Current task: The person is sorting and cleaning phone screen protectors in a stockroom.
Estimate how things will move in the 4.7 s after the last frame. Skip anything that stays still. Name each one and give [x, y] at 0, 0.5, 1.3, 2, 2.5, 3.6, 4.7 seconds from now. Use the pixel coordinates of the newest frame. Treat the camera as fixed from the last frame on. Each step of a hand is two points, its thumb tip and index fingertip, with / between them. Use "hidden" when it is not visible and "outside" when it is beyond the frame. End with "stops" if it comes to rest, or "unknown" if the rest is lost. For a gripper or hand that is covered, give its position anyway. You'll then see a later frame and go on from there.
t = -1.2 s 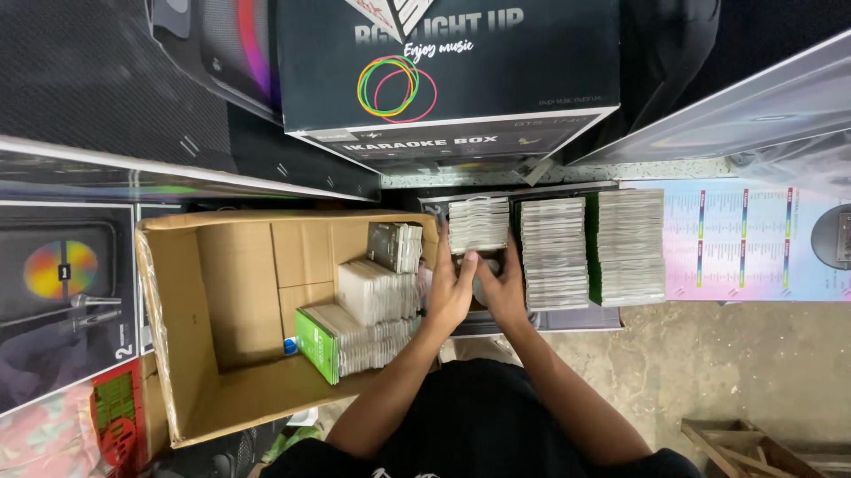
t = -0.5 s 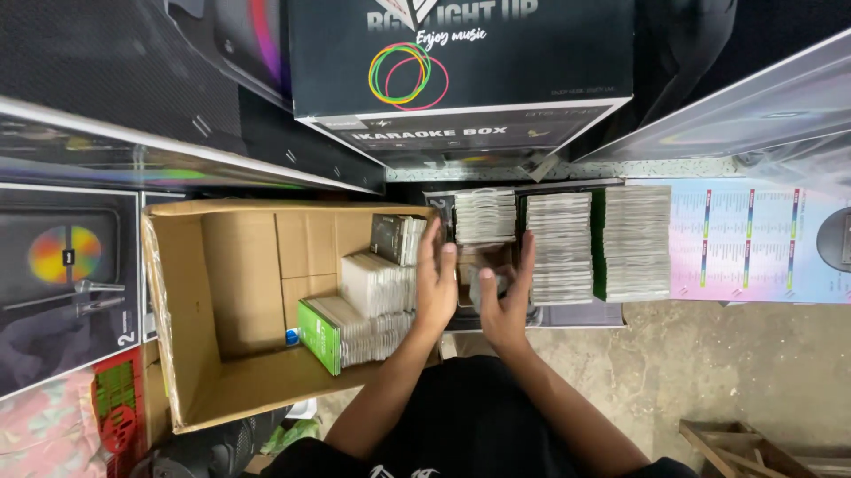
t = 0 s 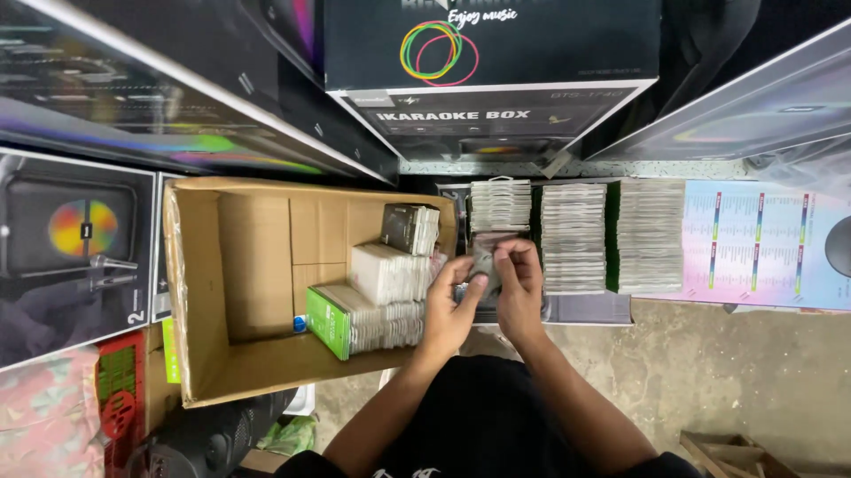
gray cleaning cloth: [484, 272] [457, 284] [451, 282] [473, 271] [481, 273] [398, 287] [274, 335]
black screen protector pack: [400, 226] [400, 226] [400, 226] [400, 226] [406, 224] [334, 255] [205, 243]
left hand: [482, 278]/[475, 261] [464, 290]/[453, 278] [447, 285]/[451, 281] [432, 251]/[413, 238] [427, 257]/[413, 237] [263, 273]/[267, 261] [149, 265]/[192, 238]
right hand: [501, 253]/[500, 250] [466, 259]/[452, 245] [440, 289]/[450, 245] [469, 274]/[467, 260] [468, 280]/[471, 266] [399, 265]/[379, 264] [267, 331]/[267, 305]

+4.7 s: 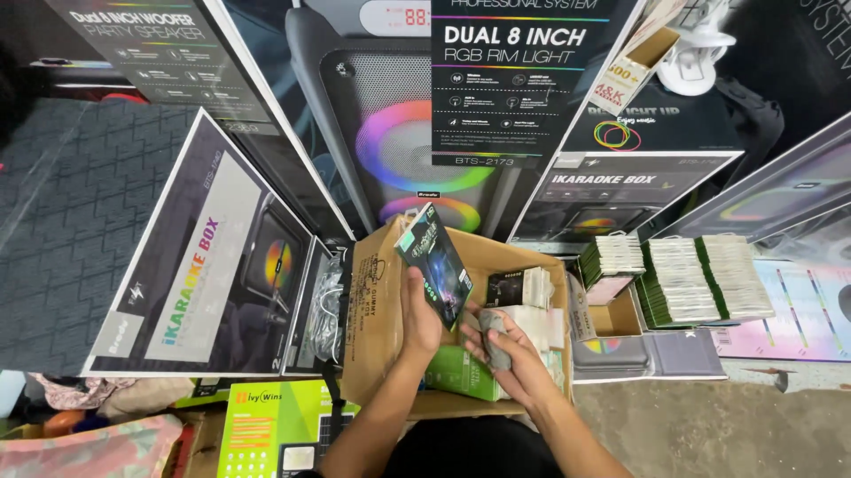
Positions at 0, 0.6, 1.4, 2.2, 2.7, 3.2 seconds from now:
gray cleaning cloth: [495, 337] [505, 270] [472, 227] [489, 197] [512, 179] [544, 172]
black screen protector pack: [435, 263] [440, 235] [455, 227] [464, 231] [472, 237] [448, 243]
left hand: [409, 271]/[430, 256] [441, 256]/[442, 241] [460, 250]/[460, 211] [465, 251]/[470, 224] [467, 255]/[474, 235] [449, 247]/[448, 220]
right hand: [492, 331]/[483, 313] [496, 277]/[492, 256] [475, 235]/[463, 206] [500, 209]/[488, 189] [527, 190]/[512, 169] [542, 173]/[542, 147]

